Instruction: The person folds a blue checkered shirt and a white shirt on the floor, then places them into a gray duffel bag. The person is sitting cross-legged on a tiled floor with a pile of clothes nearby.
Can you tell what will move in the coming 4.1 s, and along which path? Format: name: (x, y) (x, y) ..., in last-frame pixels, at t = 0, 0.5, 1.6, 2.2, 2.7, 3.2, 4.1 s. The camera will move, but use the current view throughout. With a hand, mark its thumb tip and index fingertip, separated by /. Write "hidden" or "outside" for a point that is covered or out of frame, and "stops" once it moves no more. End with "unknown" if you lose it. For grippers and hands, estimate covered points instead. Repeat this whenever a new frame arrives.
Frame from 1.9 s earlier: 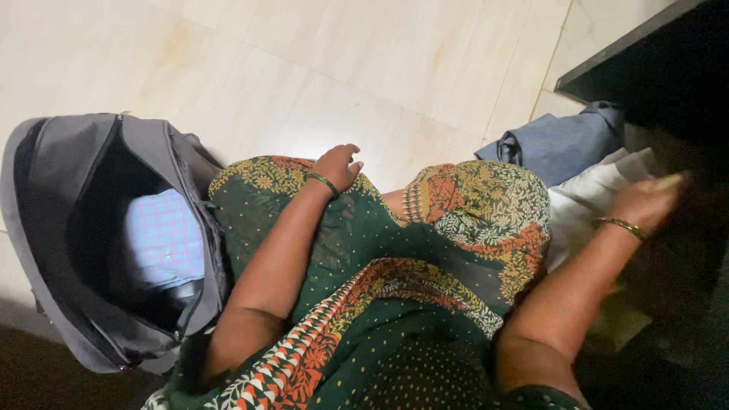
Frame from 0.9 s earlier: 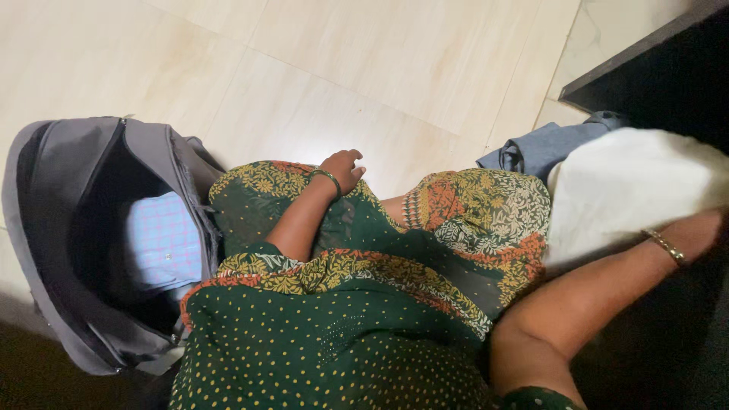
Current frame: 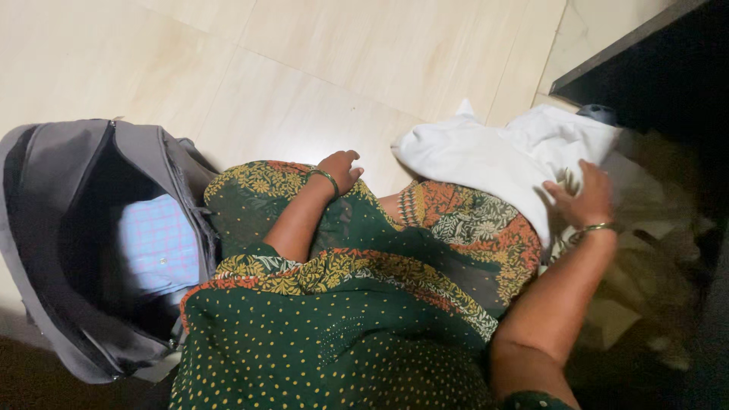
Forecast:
white trousers: (513, 157) (515, 141) (405, 135) (396, 123) (392, 118) (386, 121) (381, 118)
left hand: (361, 169)/(357, 156) (362, 168)/(358, 155) (304, 132)/(266, 143) (293, 110)/(281, 113) (255, 124)/(231, 123) (276, 142)/(225, 125) (265, 139)/(248, 132)
right hand: (541, 182)/(580, 155) (484, 155)/(496, 153) (465, 140)/(484, 128) (486, 106)/(497, 98) (518, 120)/(530, 113) (459, 127)/(469, 121) (407, 136)/(412, 113)

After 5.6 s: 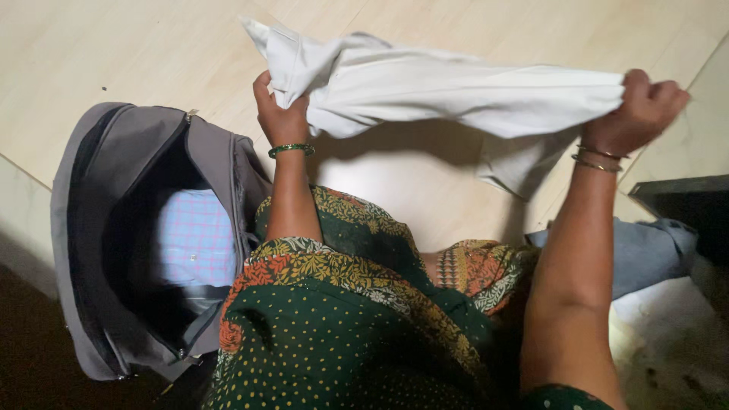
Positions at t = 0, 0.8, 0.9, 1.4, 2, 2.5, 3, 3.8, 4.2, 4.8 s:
white trousers: (439, 91) (404, 143) (404, 144) (461, 117) (441, 141) (518, 93) (460, 139) (466, 140) (473, 128) (524, 126)
left hand: (303, 97)/(273, 74) (285, 96)/(257, 87) (284, 97)/(258, 87) (278, 88)/(240, 78) (279, 99)/(244, 89) (269, 90)/(235, 76) (256, 95)/(230, 80) (276, 86)/(244, 61) (377, 110)/(355, 63) (383, 111)/(369, 102)
right hand: (611, 91)/(616, 93) (523, 153)/(546, 158) (514, 157)/(542, 158) (625, 169)/(641, 156) (572, 166)/(572, 173) outside (567, 182)/(570, 189) (470, 155)/(482, 133) (472, 151)/(480, 132) (472, 152)/(499, 147)

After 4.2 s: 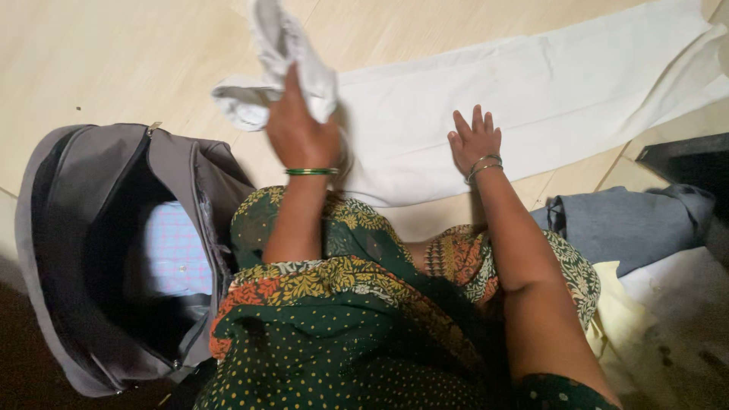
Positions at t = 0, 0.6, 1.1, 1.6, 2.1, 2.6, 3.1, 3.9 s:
white trousers: (444, 114) (500, 103) (504, 102) (519, 107) (522, 98) (498, 103) (450, 108) (367, 109)
left hand: (332, 113)/(297, 69) (347, 111)/(332, 102) (398, 189)/(375, 156) (390, 189)/(394, 176) (392, 144)/(356, 146) (341, 113)/(317, 99) (396, 180)/(392, 119) (197, 73)/(132, 78)
right hand: (453, 135)/(459, 113) (452, 136)/(482, 126) (471, 114)/(468, 108) (512, 117)/(515, 113) (488, 117)/(513, 98) (444, 135)/(474, 108) (445, 134)/(444, 124) (583, 142)/(607, 150)

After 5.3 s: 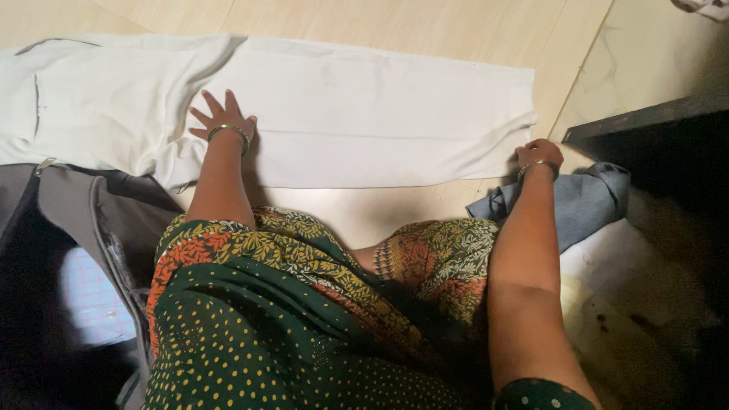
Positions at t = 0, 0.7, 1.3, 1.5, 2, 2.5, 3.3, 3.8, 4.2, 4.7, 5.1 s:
white trousers: (262, 112) (263, 122) (259, 121) (254, 117) (275, 125) (245, 129) (238, 126) (238, 122) (238, 125) (247, 126) (288, 124)
left hand: (257, 119)/(229, 89) (311, 153)/(297, 121) (313, 152)/(298, 118) (313, 149)/(298, 114) (360, 158)/(352, 126) (382, 149)/(375, 133) (379, 150)/(367, 139) (393, 175)/(376, 143) (382, 168)/(368, 149) (380, 166)/(371, 146) (390, 165)/(383, 144)
right hand: (516, 149)/(528, 150) (512, 137)/(532, 129) (491, 126)/(517, 113) (504, 142)/(540, 136) (532, 142)/(553, 131) (435, 131)/(423, 96) (413, 134)/(414, 132) (421, 104)/(427, 83) (445, 110)/(462, 100) (470, 137)/(485, 133) (508, 117)/(523, 115)

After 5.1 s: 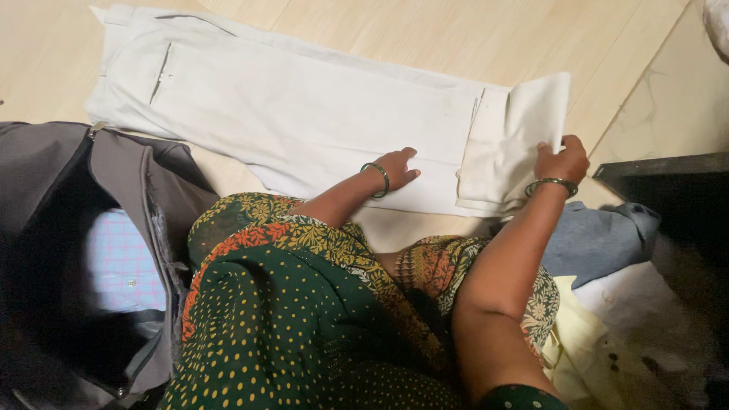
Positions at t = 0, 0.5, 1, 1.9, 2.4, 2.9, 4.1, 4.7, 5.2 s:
white trousers: (325, 120) (291, 108) (289, 113) (294, 116) (358, 131) (341, 131) (337, 134) (414, 157) (409, 152)
left hand: (417, 174)/(413, 153) (404, 136)/(420, 140) (394, 161)/(376, 143) (389, 191)/(389, 143) (431, 199)/(433, 162) (415, 152)/(424, 154) (379, 211)/(380, 173) (314, 132)/(275, 135) (317, 135)/(303, 135)
right hand: (539, 146)/(555, 146) (420, 124)/(433, 118) (420, 128)/(430, 112) (444, 156)/(473, 149) (503, 169)/(523, 157) (426, 155)/(445, 135) (418, 174)/(452, 165) (484, 155)/(508, 144) (368, 168)/(377, 143)

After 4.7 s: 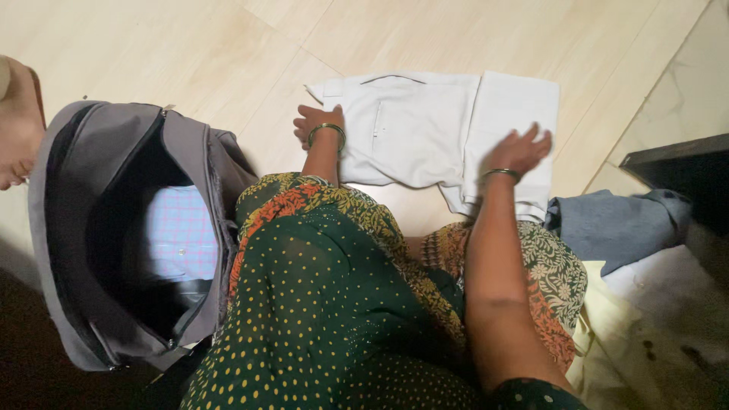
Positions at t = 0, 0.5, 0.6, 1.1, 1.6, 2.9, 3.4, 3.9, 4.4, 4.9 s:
white trousers: (439, 134) (434, 131) (424, 124) (426, 133) (425, 134) (426, 143) (449, 134) (453, 150) stops
left hand: (342, 107)/(305, 110) (345, 111)/(331, 111) (342, 103)/(332, 95) (417, 146)/(398, 121) (381, 124)/(348, 130) (443, 118)/(425, 93) (422, 99)/(392, 62) (411, 98)/(403, 108) (403, 106)/(395, 116) (428, 128)/(417, 103)
right hand: (510, 135)/(535, 124) (392, 145)/(403, 121) (384, 144)/(389, 122) (433, 119)/(425, 116) (435, 130)/(445, 105) (475, 133)/(468, 129) (487, 169)/(498, 160) (503, 169)/(514, 163) (444, 154)/(464, 134) (475, 158)/(511, 162)

